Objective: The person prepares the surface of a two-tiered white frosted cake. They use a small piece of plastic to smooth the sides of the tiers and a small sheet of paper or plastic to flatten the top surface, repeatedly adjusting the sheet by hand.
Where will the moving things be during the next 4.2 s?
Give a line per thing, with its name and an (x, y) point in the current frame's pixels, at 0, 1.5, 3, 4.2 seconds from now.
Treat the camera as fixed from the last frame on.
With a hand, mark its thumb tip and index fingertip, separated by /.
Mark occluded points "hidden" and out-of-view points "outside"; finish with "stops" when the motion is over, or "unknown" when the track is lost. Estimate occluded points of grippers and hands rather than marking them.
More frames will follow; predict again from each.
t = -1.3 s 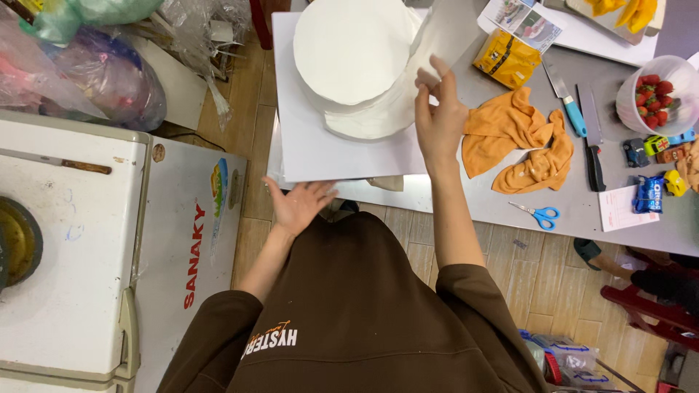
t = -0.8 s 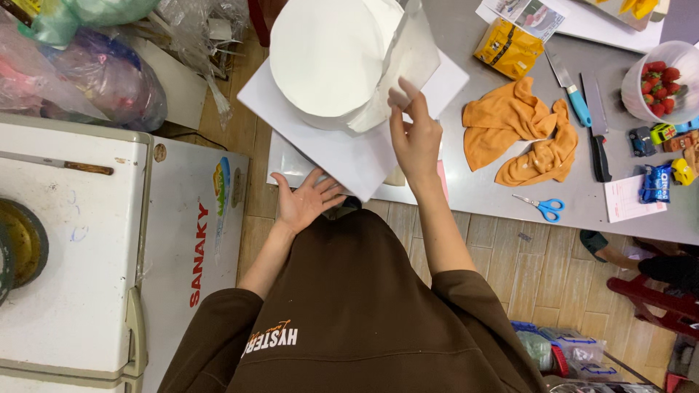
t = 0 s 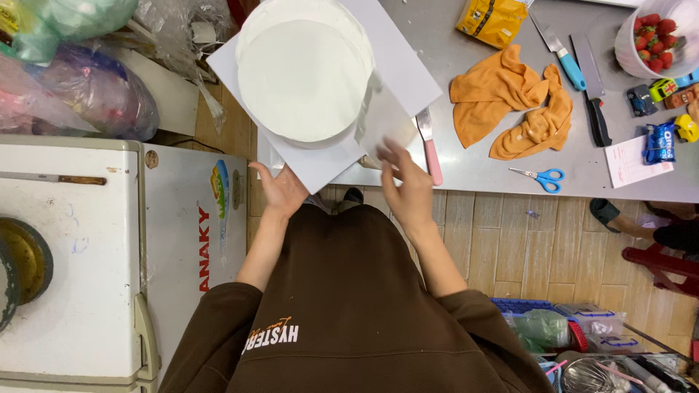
two-tier white frosted cake on square board: (315, 74) (319, 65) (315, 60) (316, 87)
clear plastic smoothing sheet: (386, 118) (495, 147) (484, 88) (400, 135)
left hand: (248, 165)/(302, 148) (295, 152)/(319, 147) (269, 150)/(292, 144) (311, 174)/(313, 163)
right hand: (387, 161)/(388, 137) (502, 163)/(506, 150) (503, 86)/(512, 69) (414, 146)/(417, 109)

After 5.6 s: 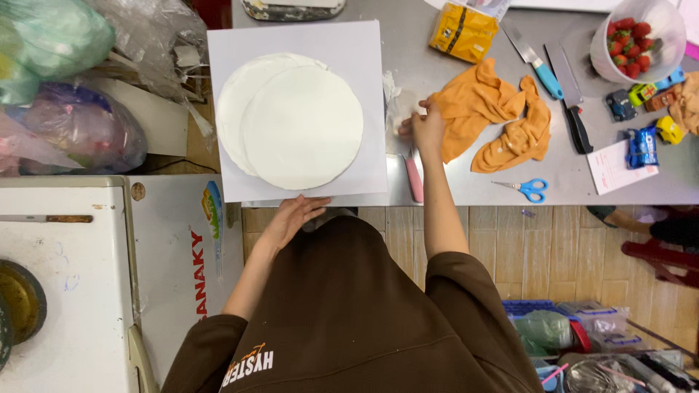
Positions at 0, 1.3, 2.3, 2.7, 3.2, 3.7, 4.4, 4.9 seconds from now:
two-tier white frosted cake on square board: (295, 118) (287, 94) (286, 98) (289, 99) (294, 106) (296, 95) (307, 89) (294, 89)
clear plastic smoothing sheet: (402, 114) (355, 155) (351, 153) (358, 159) (411, 157) (468, 127) (334, 115) (398, 59)
left hand: (301, 194)/(322, 196) (228, 175)/(254, 161) (234, 180)/(260, 165) (247, 186)/(274, 172) (281, 192)/(306, 190) (213, 194)/(262, 169) (216, 200)/(267, 169) (228, 198)/(280, 176)
right hand: (415, 112)/(419, 101) (369, 156)/(371, 127) (359, 149)/(357, 117) (368, 153)/(368, 122) (423, 155)/(433, 112) (455, 160)/(468, 134) (339, 117)/(347, 113) (384, 107)/(387, 95)

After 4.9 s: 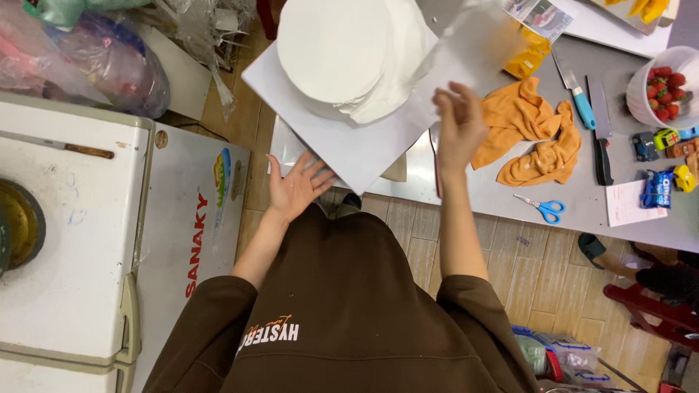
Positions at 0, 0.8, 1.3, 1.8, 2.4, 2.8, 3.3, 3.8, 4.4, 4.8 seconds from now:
clear plastic smoothing sheet: (470, 52) (406, 138) (441, 71) (413, 73) (443, 76) (415, 86) (434, 67) (437, 50) (422, 52) (414, 83)
left hand: (265, 156)/(315, 149) (254, 158)/(309, 149) (248, 159)/(304, 146) (249, 161)/(304, 148) (242, 156)/(293, 140) (235, 148)/(289, 127) (234, 150)/(292, 129) (268, 154)/(325, 149) (246, 154)/(299, 143) (258, 155)/(313, 146)
right hand: (443, 97)/(449, 86) (409, 164)/(411, 154) (430, 116)/(434, 97) (408, 123)/(412, 110) (440, 118)/(440, 106) (414, 102)/(417, 95) (429, 87)/(434, 81) (427, 93)/(428, 81) (412, 94)/(410, 81) (402, 129)/(403, 114)

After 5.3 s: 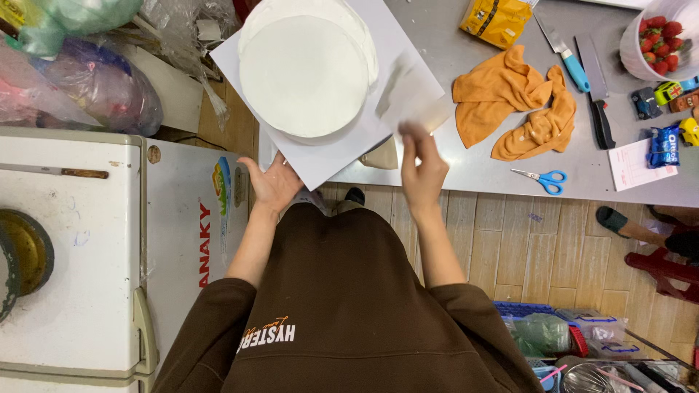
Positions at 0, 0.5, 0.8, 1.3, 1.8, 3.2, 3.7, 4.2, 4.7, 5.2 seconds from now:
two-tier white frosted cake on square board: (315, 72) (314, 69) (316, 74) (322, 79) (320, 82) (314, 75) (317, 78) (324, 84) (340, 82) (344, 76)
clear plastic smoothing sheet: (411, 94) (388, 54) (391, 91) (411, 68) (437, 121) (388, 89) (387, 118) (398, 130) (408, 127) (411, 124)
left hand: (235, 160)/(292, 143) (227, 161)/(282, 140) (251, 161)/(305, 147) (224, 159)/(276, 137) (230, 160)/(283, 143) (208, 163)/(260, 131) (243, 163)/(294, 148) (225, 157)/(280, 144) (219, 153)/(271, 133) (250, 158)/(302, 151)
right hand: (408, 139)/(407, 128) (392, 96)/(389, 82) (394, 131)/(392, 117) (417, 105)/(415, 98) (434, 150)/(435, 143) (394, 122)/(394, 116) (388, 150)/(387, 140) (394, 159)/(396, 154) (399, 157)/(403, 148) (401, 154)/(405, 145)

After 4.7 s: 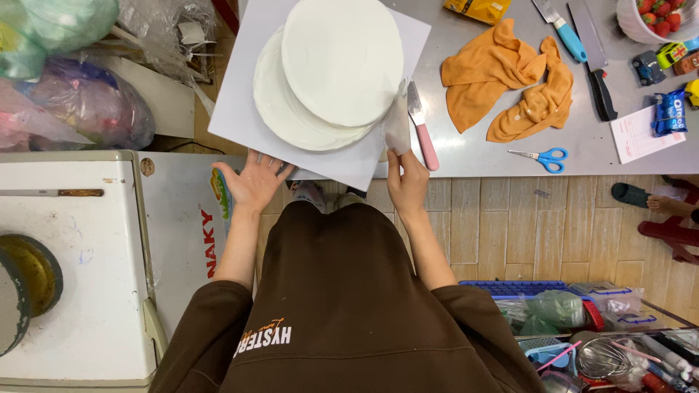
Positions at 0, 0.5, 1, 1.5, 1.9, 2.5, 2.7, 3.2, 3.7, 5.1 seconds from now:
two-tier white frosted cake on square board: (325, 79) (331, 72) (331, 64) (308, 60) (302, 62) (290, 71) (277, 73) (285, 71) (301, 68) (330, 59)
clear plastic smoothing sheet: (398, 120) (400, 116) (398, 112) (380, 103) (362, 107) (398, 120) (373, 109) (385, 104) (505, 88) (534, 140)
small beige plastic scraper: (371, 160) (371, 160) (371, 160) (371, 160) (371, 160) (371, 160) (371, 160) (371, 160) (371, 160) (363, 173)
left hand: (209, 163)/(261, 137) (241, 166)/(295, 152) (252, 169)/(305, 156) (240, 169)/(297, 152) (232, 169)/(286, 148) (221, 168)/(275, 140) (238, 168)/(295, 147) (217, 171)/(274, 143) (224, 170)/(276, 147) (362, 165)/(351, 149)
right hand: (392, 152)/(395, 142) (393, 149)/(396, 140) (391, 145)/(394, 135) (374, 135)/(377, 128) (362, 141)/(364, 131) (398, 125)/(403, 119) (375, 117)/(378, 110) (378, 109)/(383, 104) (485, 105)/(500, 95) (519, 164)/(521, 162)

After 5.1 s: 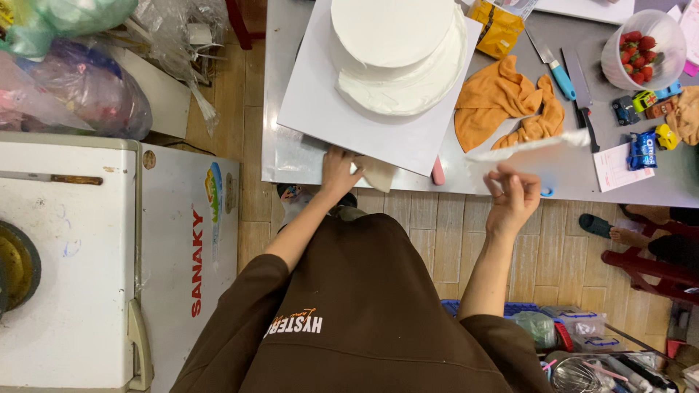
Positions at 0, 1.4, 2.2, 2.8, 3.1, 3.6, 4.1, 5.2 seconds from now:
two-tier white frosted cake on square board: (391, 57) (391, 57) (391, 57) (391, 57) (391, 57) (366, 55) (355, 57) (355, 57)
clear plastic smoothing sheet: (531, 155) (364, 209) (417, 173) (515, 160) (486, 158) (490, 145) (469, 126) (516, 190)
small beige plastic scraper: (376, 172) (293, 248) (372, 238) (302, 190) (296, 170) (296, 170) (300, 170) (494, 196)
left hand: (363, 169)/(354, 153) (334, 212)/(336, 201) (384, 215)/(388, 211) (294, 168)/(293, 162) (292, 148)/(277, 135) (335, 165)/(320, 144) (289, 162)/(280, 144) (425, 188)/(425, 186)
right hand: (517, 177)/(518, 175) (356, 190)/(355, 188) (442, 179)/(440, 170) (562, 166)/(552, 155) (496, 172)/(512, 146) (483, 167)/(511, 147) (456, 151)/(463, 136) (502, 206)/(510, 196)

